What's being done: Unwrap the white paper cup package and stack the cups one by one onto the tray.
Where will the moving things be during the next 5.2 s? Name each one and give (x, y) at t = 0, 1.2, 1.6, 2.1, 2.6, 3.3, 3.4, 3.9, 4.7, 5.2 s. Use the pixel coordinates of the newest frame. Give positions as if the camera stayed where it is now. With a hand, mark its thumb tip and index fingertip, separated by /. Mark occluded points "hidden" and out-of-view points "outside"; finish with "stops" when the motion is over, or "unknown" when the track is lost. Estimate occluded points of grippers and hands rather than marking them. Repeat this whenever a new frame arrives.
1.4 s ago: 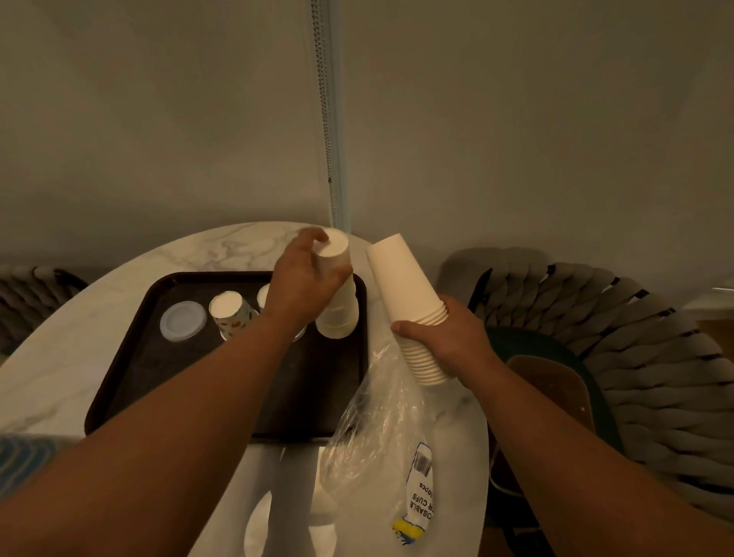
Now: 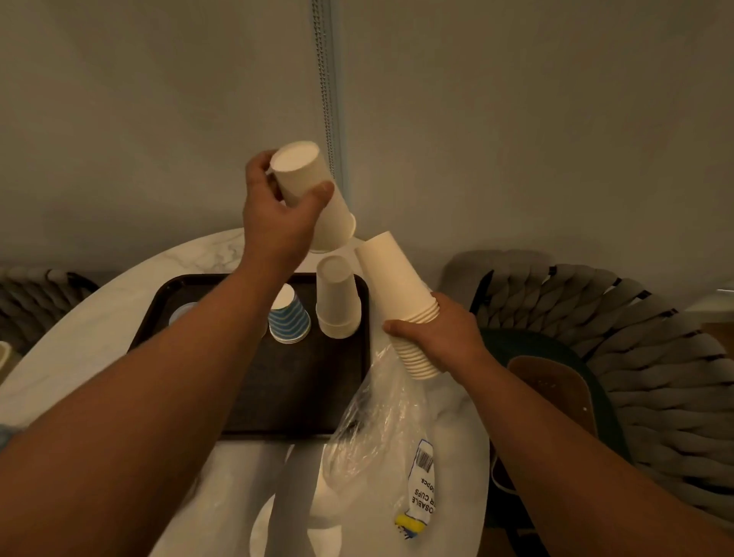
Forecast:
stack of white paper cups: (401, 303) (384, 319) (396, 305) (401, 304) (381, 329) (411, 306) (409, 305) (410, 312) (387, 347) (413, 332)
white paper cup: (314, 196) hidden (336, 289) hidden hidden hidden hidden hidden hidden hidden
white paper cup: hidden (357, 268) (309, 209) (340, 279) (331, 272) (331, 272) hidden hidden hidden hidden
white paper cup: hidden hidden hidden hidden (367, 273) (321, 211) (327, 236) (335, 282) hidden hidden
white paper cup: hidden hidden hidden hidden hidden hidden hidden hidden (341, 294) (335, 257)
left hand: (324, 185)/(281, 155) (377, 252)/(349, 256) (316, 188)/(283, 183) (355, 279)/(323, 257) (400, 278)/(376, 266) (352, 221)/(305, 191) (357, 246)/(313, 215) (352, 278)/(299, 252) (359, 273)/(335, 274) (363, 267)/(319, 235)
right hand: (382, 322)/(412, 297) (353, 330)/(382, 294) (377, 332)/(406, 298) (384, 328)/(414, 302) (369, 336)/(363, 322) (390, 329)/(421, 300) (389, 330)/(421, 300) (405, 329)/(409, 319) (365, 376)/(393, 338) (397, 358)/(426, 329)

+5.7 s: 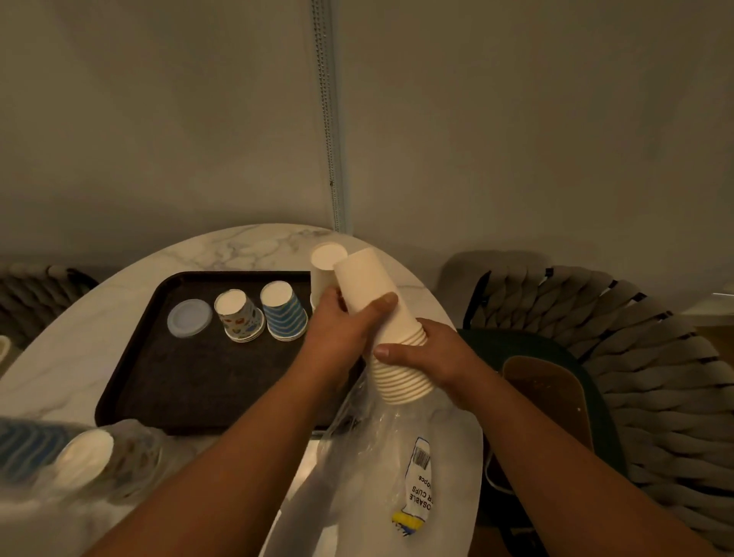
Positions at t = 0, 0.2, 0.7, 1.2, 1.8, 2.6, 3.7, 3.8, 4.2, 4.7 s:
stack of white paper cups: (387, 333) (377, 335) (397, 325) (404, 330) (370, 342) (406, 334) (381, 342) (391, 335) (411, 334) (383, 342)
white paper cup: (374, 297) (362, 300) (313, 199) (332, 276) (326, 261) hidden hidden hidden hidden hidden
white paper cup: hidden hidden hidden hidden (356, 311) (328, 258) (328, 281) (328, 284) hidden hidden
white paper cup: hidden hidden hidden hidden hidden hidden (309, 257) (302, 209) (332, 264) (329, 271)
left hand: (390, 299)/(366, 284) (392, 300)/(365, 291) (351, 216)/(297, 184) (359, 292)/(316, 261) (381, 314)/(360, 303) (355, 274)/(312, 244) (342, 246)/(304, 237) (334, 215)/(288, 192) (355, 278)/(317, 245) (401, 314)/(367, 288)
right hand: (374, 353)/(382, 334) (357, 366)/(369, 341) (379, 357)/(412, 322) (387, 359)/(417, 329) (353, 376)/(367, 350) (391, 369)/(421, 334) (365, 378)/(398, 341) (377, 371)/(408, 336) (396, 370)/(427, 334) (372, 380)/(379, 349)

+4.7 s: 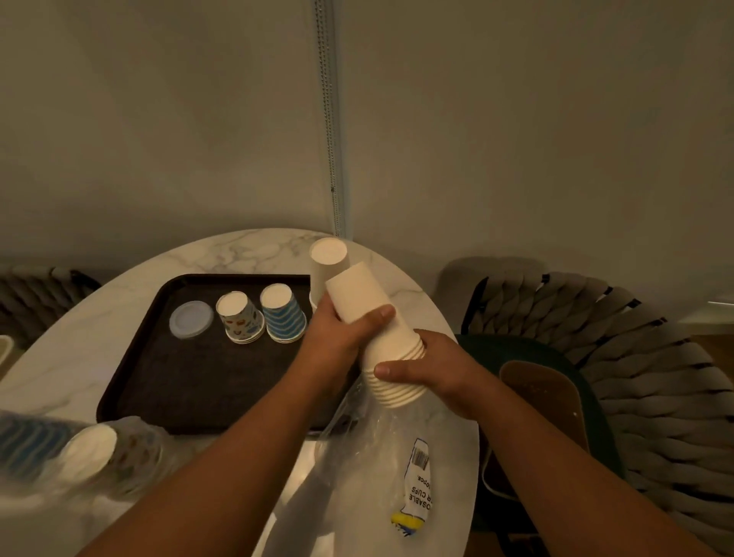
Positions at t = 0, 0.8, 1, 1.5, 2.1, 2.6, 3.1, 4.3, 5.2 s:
stack of white paper cups: (381, 341) (399, 324) (410, 327) (389, 332) (373, 327) (401, 305) (402, 315) (397, 317) (378, 324)
white paper cup: (368, 312) (321, 212) (332, 258) (330, 261) (330, 261) (330, 261) hidden hidden hidden
white paper cup: hidden hidden hidden (381, 312) (356, 304) (319, 207) (332, 268) (332, 273) hidden
white paper cup: hidden hidden hidden hidden hidden hidden hidden (317, 185) (328, 251)
left hand: (398, 313)/(365, 289) (353, 225)/(303, 190) (357, 273)/(314, 239) (387, 302)/(356, 281) (376, 279)/(345, 282) (348, 206)/(302, 179) (333, 255)/(293, 240) (350, 185)/(300, 157) (371, 301)/(355, 293)
right hand: (369, 378)/(376, 349) (384, 362)/(416, 327) (396, 366)/(426, 329) (377, 371)/(397, 332) (354, 369)/(385, 331) (386, 352)/(417, 312) (387, 364)/(416, 318) (383, 362)/(415, 314) (375, 352)/(397, 315)

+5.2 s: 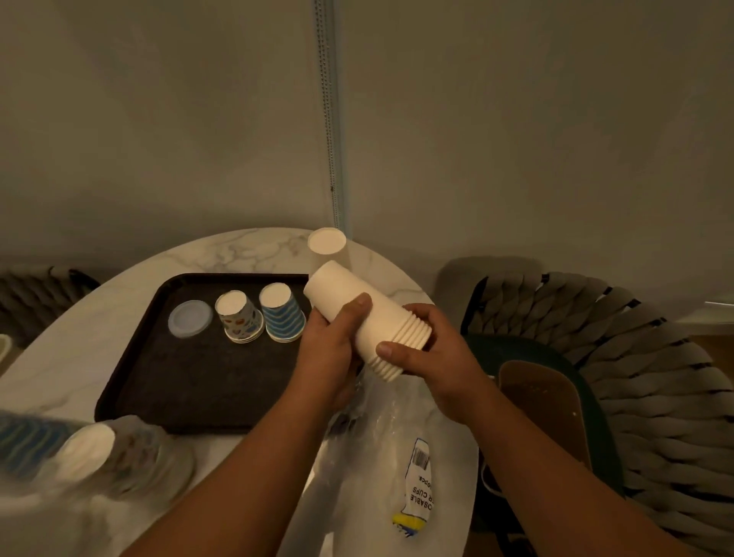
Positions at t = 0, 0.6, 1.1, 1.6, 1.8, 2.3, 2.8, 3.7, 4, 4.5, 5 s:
stack of white paper cups: (377, 324) (393, 305) (430, 301) (390, 300) (374, 302) (371, 297) (414, 295) (387, 293) (366, 298) (407, 292) (414, 292)
white paper cup: (356, 310) (310, 235) (331, 258) (325, 239) (325, 239) (325, 239) (325, 239) hidden hidden hidden hidden
white paper cup: hidden hidden hidden (369, 285) (349, 287) (347, 283) (299, 181) (324, 237) (324, 237) (324, 237) hidden
white paper cup: hidden hidden hidden hidden hidden hidden hidden (371, 281) (342, 288) (312, 184) (332, 257)
left hand: (370, 300)/(355, 293) (327, 212)/(296, 223) (353, 269)/(314, 237) (390, 275)/(363, 266) (370, 269)/(354, 270) (362, 261)/(358, 274) (333, 179)/(277, 156) (370, 265)/(352, 262) (353, 262)/(339, 269) (341, 187)/(293, 153) (347, 251)/(292, 225)
right hand: (374, 351)/(396, 314) (383, 344)/(422, 293) (427, 334)/(463, 300) (402, 325)/(418, 292) (373, 330)/(404, 292) (364, 323)/(405, 280) (430, 323)/(450, 298) (409, 311)/(417, 282) (371, 328)/(401, 283) (414, 320)/(450, 290) (428, 325)/(453, 297)

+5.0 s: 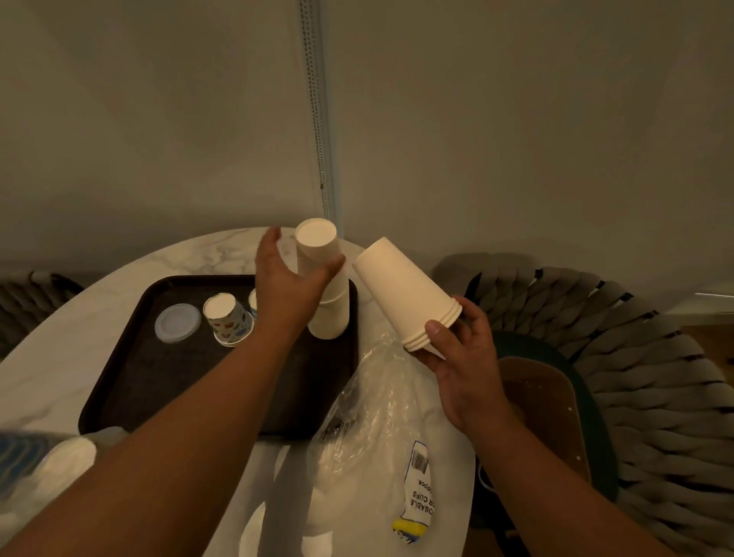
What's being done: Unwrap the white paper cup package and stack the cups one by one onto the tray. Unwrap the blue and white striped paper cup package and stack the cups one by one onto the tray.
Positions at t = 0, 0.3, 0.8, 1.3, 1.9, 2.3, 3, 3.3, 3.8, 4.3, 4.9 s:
stack of white paper cups: (407, 294) (372, 298) (358, 296) (362, 293) hidden hidden hidden hidden hidden hidden hidden
white paper cup: (321, 260) (314, 233) (314, 233) (314, 233) hidden hidden hidden hidden hidden hidden hidden
white paper cup: hidden (355, 289) (335, 287) (319, 267) (317, 245) (318, 239) hidden hidden hidden hidden hidden
white paper cup: hidden hidden hidden (379, 301) (423, 288) (379, 291) (323, 242) (325, 254) (317, 256) stops
left hand: (337, 253)/(280, 227) (362, 263)/(345, 254) (343, 256)/(320, 258) (314, 222)/(299, 247) (346, 246)/(303, 214) (350, 268)/(306, 234) (342, 242)/(314, 207) (320, 234)/(317, 224) (262, 204)/(279, 187) outside/(5, 412) outside
right hand: (422, 328)/(447, 298) (385, 324)/(404, 290) (380, 319)/(399, 294) (377, 302)/(371, 298) (451, 318)/(448, 311) (417, 313)/(405, 302) (317, 313)/(343, 281) (309, 304)/(337, 277) (304, 312)/(332, 298) (203, 466)/(201, 459) outside

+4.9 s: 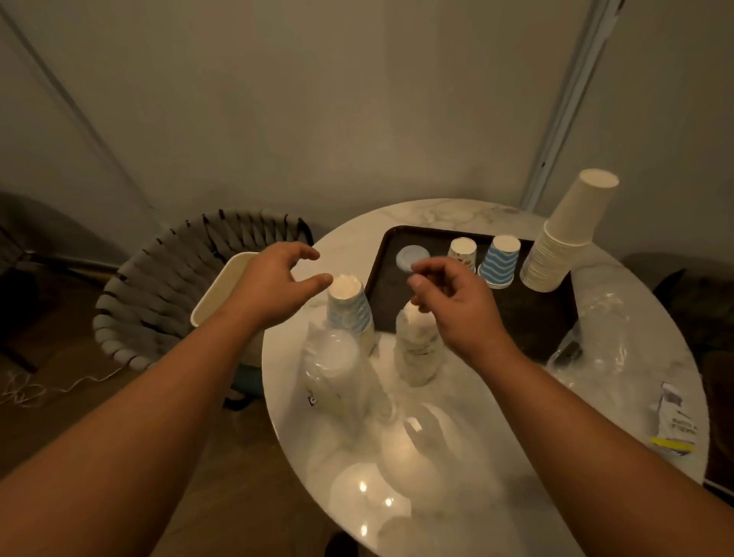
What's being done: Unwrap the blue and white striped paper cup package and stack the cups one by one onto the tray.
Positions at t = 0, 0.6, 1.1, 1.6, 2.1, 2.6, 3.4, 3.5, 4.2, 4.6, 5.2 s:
pack of blue and white striped cups: (351, 314) (321, 305) (292, 297) (281, 218) (449, 275) (500, 268) (510, 269) (500, 266) (514, 243) (526, 246) (602, 291)
left hand: (332, 275)/(318, 251) (331, 300)/(340, 273) (280, 292)/(278, 269) (273, 206)/(276, 195) (510, 276)/(469, 258) (545, 252)/(521, 248) (537, 234)/(526, 252) (524, 233)/(519, 250) (572, 208)/(509, 237) (586, 217)/(510, 233) (626, 245)/(519, 202)
right hand: (412, 278)/(411, 267) (327, 255)/(336, 244) (328, 299)/(338, 312) (326, 222)/(307, 231) (529, 271)/(486, 262) (638, 341)/(637, 325) (577, 311)/(609, 279) (580, 314)/(606, 285) (655, 328)/(653, 310) (649, 355)/(651, 309) (671, 327)/(613, 294)

